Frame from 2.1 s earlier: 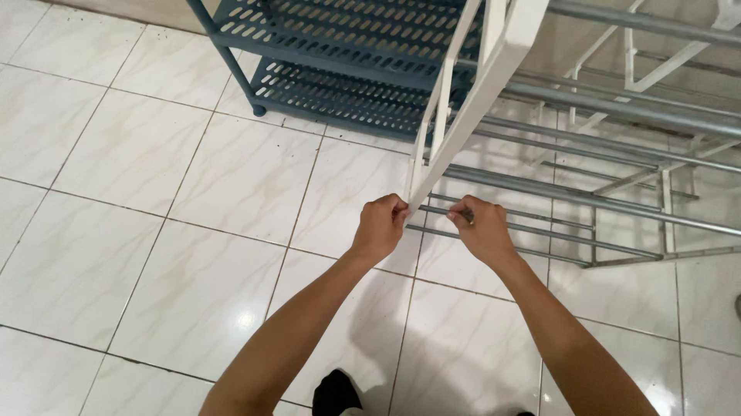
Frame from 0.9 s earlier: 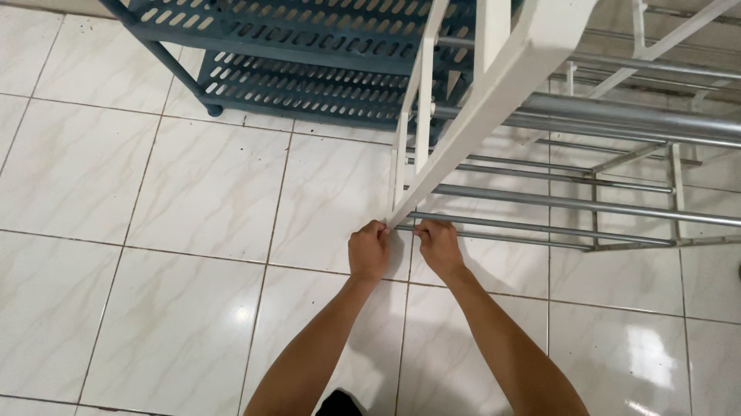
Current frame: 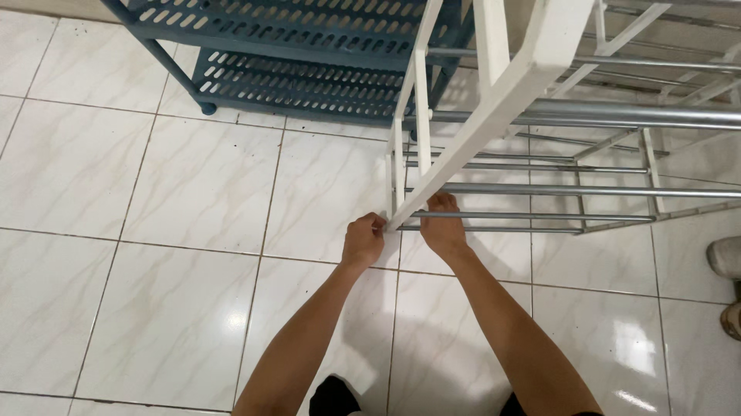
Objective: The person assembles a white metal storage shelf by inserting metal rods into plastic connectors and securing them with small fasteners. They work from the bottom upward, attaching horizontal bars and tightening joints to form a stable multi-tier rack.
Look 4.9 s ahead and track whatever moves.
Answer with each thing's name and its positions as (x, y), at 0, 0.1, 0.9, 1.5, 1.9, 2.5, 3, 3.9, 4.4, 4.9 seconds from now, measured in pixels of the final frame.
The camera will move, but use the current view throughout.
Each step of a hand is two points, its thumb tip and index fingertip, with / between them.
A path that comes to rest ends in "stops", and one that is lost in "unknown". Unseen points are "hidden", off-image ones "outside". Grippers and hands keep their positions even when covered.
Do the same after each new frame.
white shelf rack with grey metal rods: (567, 139) (571, 141) (579, 165) (574, 159) (564, 150) (538, 145) (496, 146) (477, 152) (475, 155) (480, 146)
left hand: (375, 229)/(382, 224) (376, 219)/(380, 211) (388, 226)/(384, 194) (383, 222)/(379, 198) (417, 250)/(424, 242) (485, 238)/(501, 220) (445, 234)/(451, 222) (553, 243)/(549, 239) (562, 245)/(546, 242) (545, 207)/(554, 188)
right hand: (424, 212)/(427, 200) (428, 213)/(428, 208) (419, 207)/(418, 195) (418, 215)/(415, 199) (443, 257)/(439, 242) (557, 237)/(554, 227) (534, 244)/(521, 230) (609, 265)/(604, 243) (616, 258)/(607, 249) (611, 195)/(606, 191)

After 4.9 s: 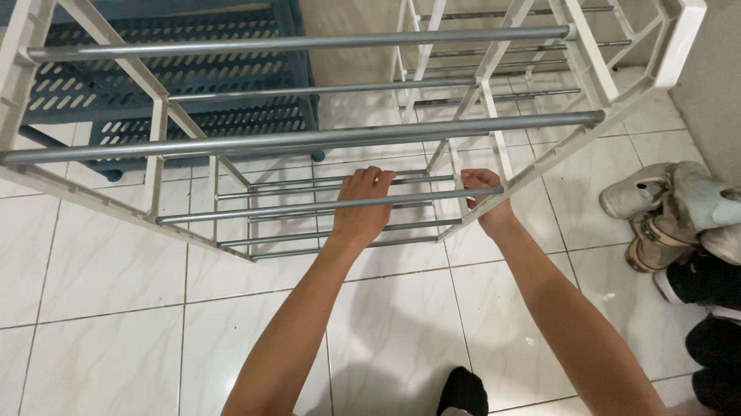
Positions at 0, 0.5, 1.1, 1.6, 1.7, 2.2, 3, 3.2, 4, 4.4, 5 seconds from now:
white shelf rack with grey metal rods: (330, 156) (323, 161) (325, 151) (338, 152) (345, 150) (351, 147) (338, 145) (334, 145) (321, 153) stops
left hand: (389, 199)/(390, 181) (384, 184)/(378, 183) (387, 186)/(380, 178) (460, 220)/(461, 216) (448, 191)/(450, 185) (389, 143)/(385, 143) (391, 145)/(383, 136) (385, 163)/(376, 149) (391, 204)/(382, 177) (390, 196)/(376, 187) (392, 190)/(379, 191)
right hand: (464, 175)/(464, 173) (460, 172)/(461, 175) (459, 174)/(460, 176) (515, 133)/(506, 138) (514, 131)/(505, 134) (500, 127)/(503, 133) (496, 126)/(495, 137) (486, 158)/(484, 162) (456, 215)/(465, 199) (478, 189)/(503, 169) (479, 184)/(501, 175)

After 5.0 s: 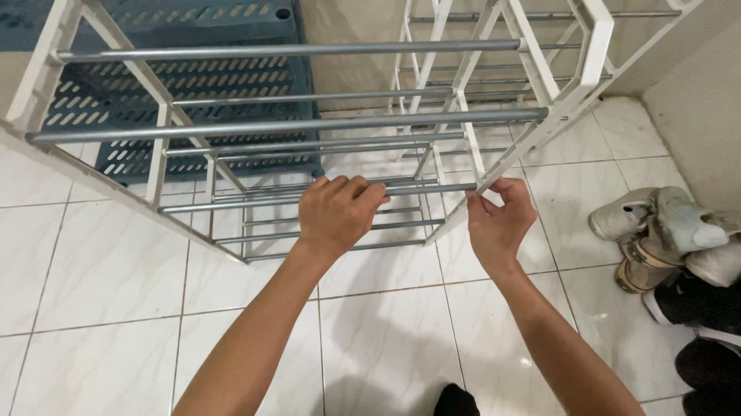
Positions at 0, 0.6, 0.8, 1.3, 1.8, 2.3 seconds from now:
left hand: (387, 192)/(374, 192) (379, 236)/(376, 220) (375, 228)/(374, 224) (369, 229)/(370, 229) (373, 245)/(377, 232) (332, 234)/(333, 230)
right hand: (470, 190)/(489, 180) (452, 224)/(457, 218) (451, 224)/(456, 222) (448, 224)/(457, 226) (432, 249)/(435, 241) (425, 235)/(415, 237)

